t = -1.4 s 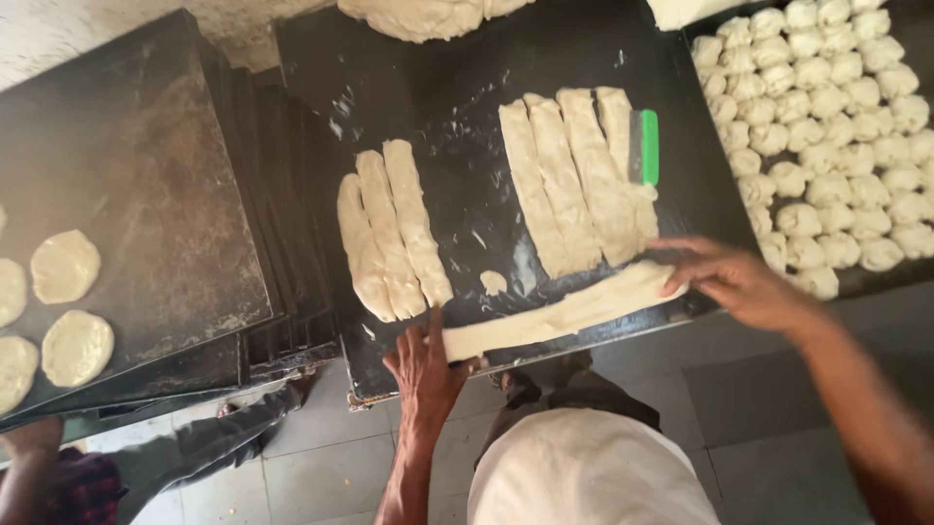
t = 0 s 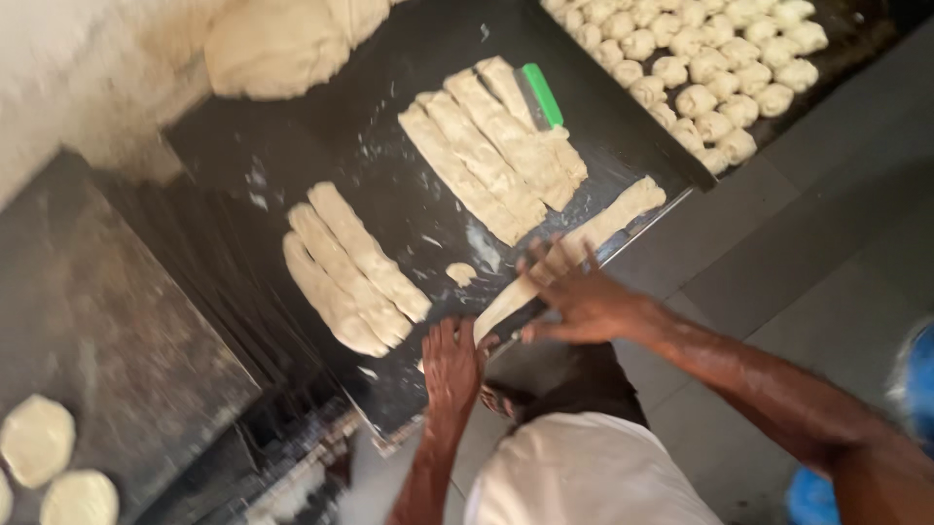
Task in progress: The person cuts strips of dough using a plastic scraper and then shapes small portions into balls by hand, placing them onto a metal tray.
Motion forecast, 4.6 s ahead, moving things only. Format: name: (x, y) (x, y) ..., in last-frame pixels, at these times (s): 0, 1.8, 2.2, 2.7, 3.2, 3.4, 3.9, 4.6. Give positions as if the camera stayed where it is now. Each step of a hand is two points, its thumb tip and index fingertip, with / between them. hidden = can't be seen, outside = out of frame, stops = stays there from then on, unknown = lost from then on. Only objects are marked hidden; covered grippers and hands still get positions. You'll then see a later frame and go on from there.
green plastic scraper: (539, 96) (486, 105) (331, 363) (386, 326) (500, 217) (536, 193) (605, 136) (558, 79)
long dough strip: (562, 255) (504, 271) (541, 257) (609, 203) (609, 203) (609, 203) hidden hidden
small dough piece: hidden hidden hidden (365, 389) (388, 382) (429, 366) (475, 312) (506, 274)
left hand: (490, 341)/(466, 330) (406, 386)/(358, 358) (400, 393)/(359, 368) (361, 390)/(354, 378) (395, 388)/(384, 371) (434, 366)/(417, 348) (483, 316)/(464, 297) (522, 275)/(508, 261)
right hand: (528, 336)/(524, 263) (468, 128)/(461, 95) (355, 372)/(329, 343) (398, 335)/(380, 305) (501, 242)/(499, 204) (538, 208)/(539, 172) (606, 158)/(609, 119) (648, 131)/(631, 106)

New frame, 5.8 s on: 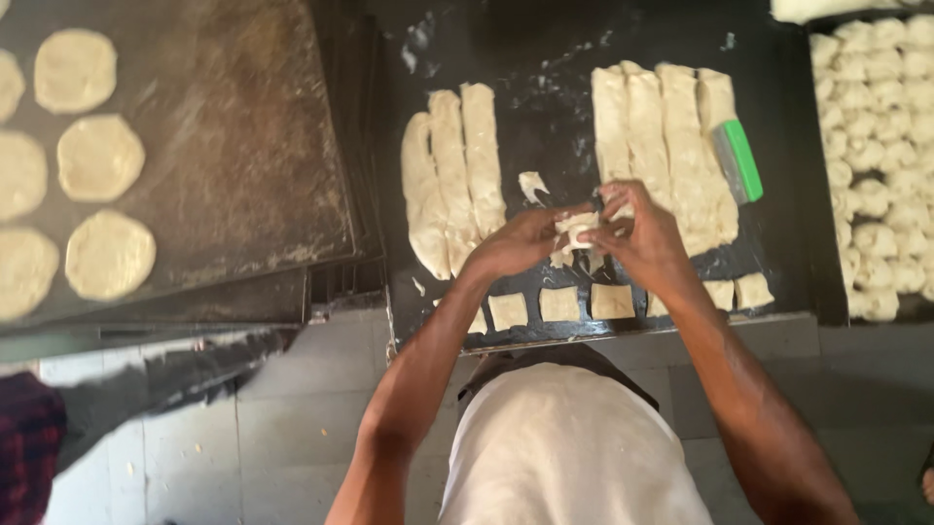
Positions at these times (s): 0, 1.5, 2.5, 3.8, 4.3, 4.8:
small dough piece: (579, 229) outside hidden hidden hidden hidden
small dough piece: (718, 295) (718, 295) (617, 254) (527, 249) (639, 255) (848, 202)
small dough piece: (753, 290) (753, 290) (705, 253) hidden hidden hidden
left hand: (569, 239)/(579, 204) (799, 257)/(833, 242) (581, 253)/(599, 254) (524, 256)/(534, 230) (623, 265)/(639, 237) (824, 206)/(843, 182)
right hand: (587, 234)/(598, 196) outside (687, 271)/(699, 255) (551, 281)/(529, 251) (654, 264)/(648, 243) (857, 197)/(829, 189)

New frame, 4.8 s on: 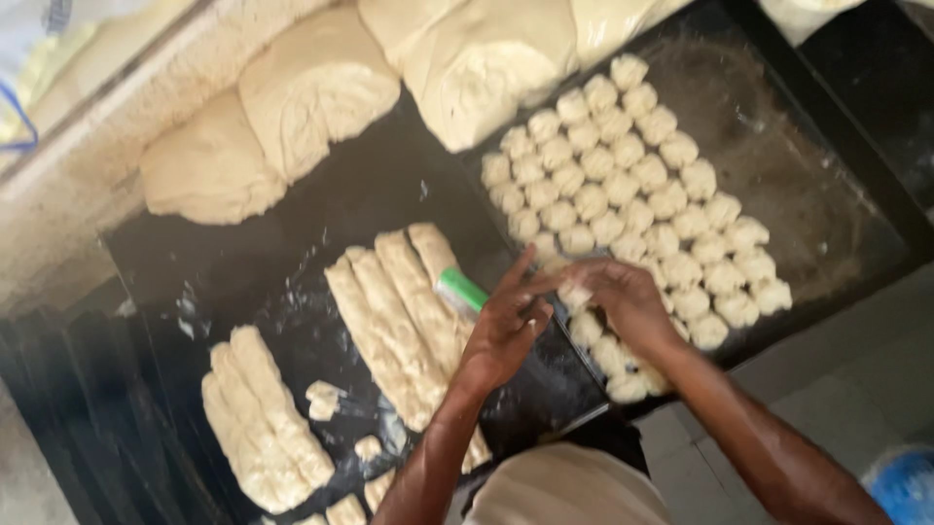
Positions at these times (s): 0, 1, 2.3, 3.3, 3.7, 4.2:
small dough piece: (574, 290) hidden hidden hidden hidden (652, 42)
small dough piece: (456, 419) (445, 437) (391, 459) (443, 411) (526, 360) (665, 71)
left hand: (545, 314)/(553, 281) (440, 464)/(437, 439) outside/(335, 490) (403, 447)/(417, 410) (494, 397)/(507, 369) (416, 417)/(416, 395)
right hand: (587, 274)/(568, 267) (524, 155)/(528, 148) outside (418, 473)/(404, 444) (520, 381)/(507, 356) (641, 97)/(710, 37)

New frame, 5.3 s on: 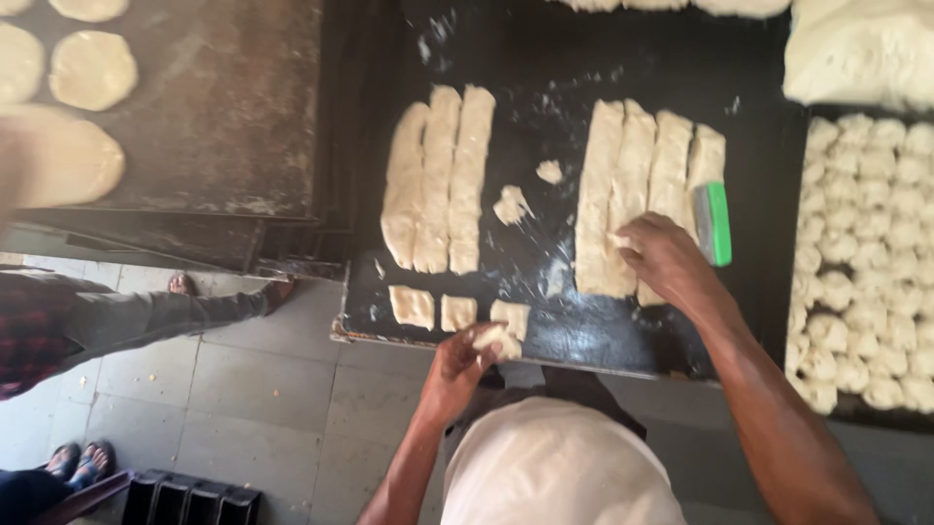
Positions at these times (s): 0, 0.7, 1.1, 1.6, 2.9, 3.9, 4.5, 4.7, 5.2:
small dough piece: (498, 341) (455, 342) (493, 185) (537, 200) (570, 287) outside hidden hidden hidden
small dough piece: (509, 316) (509, 316) (509, 316) (509, 316) (509, 316) hidden (535, 314) (513, 299) (445, 338)
left hand: (499, 348)/(502, 324) (453, 346)/(454, 329) (497, 199)/(490, 171) (542, 206)/(536, 186) (578, 302)/(577, 275) (710, 242)/(725, 236) (523, 323)/(545, 304) (507, 293)/(509, 286) (433, 345)/(429, 331)
right hand: (622, 251)/(619, 228) (541, 172)/(531, 164) (487, 225)/(482, 207) (544, 303)/(525, 283) (650, 381)/(636, 349) outside (817, 216)/(822, 184) (535, 210)/(533, 198) (550, 246)/(545, 243)

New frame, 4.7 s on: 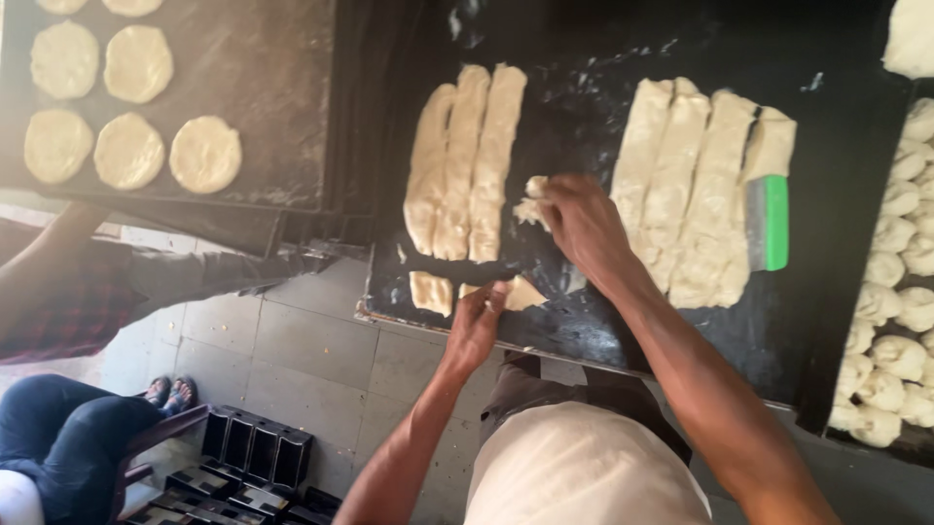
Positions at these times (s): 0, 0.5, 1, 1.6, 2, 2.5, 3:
small dough piece: (520, 293) (452, 322) (448, 285) (497, 296) (515, 314) (613, 325) (872, 373)
left hand: (508, 289)/(515, 279) (434, 332)/(437, 315) (438, 302)/(436, 281) (485, 303)/(506, 280) (509, 337)/(520, 299) (618, 335)/(624, 319) (781, 351)/(825, 316)
right hand: (542, 207)/(542, 194) (559, 244)/(555, 240) (540, 237)/(528, 222) (505, 344)/(488, 312) (525, 325)/(524, 311) (622, 349)/(630, 327) outside/(894, 353)

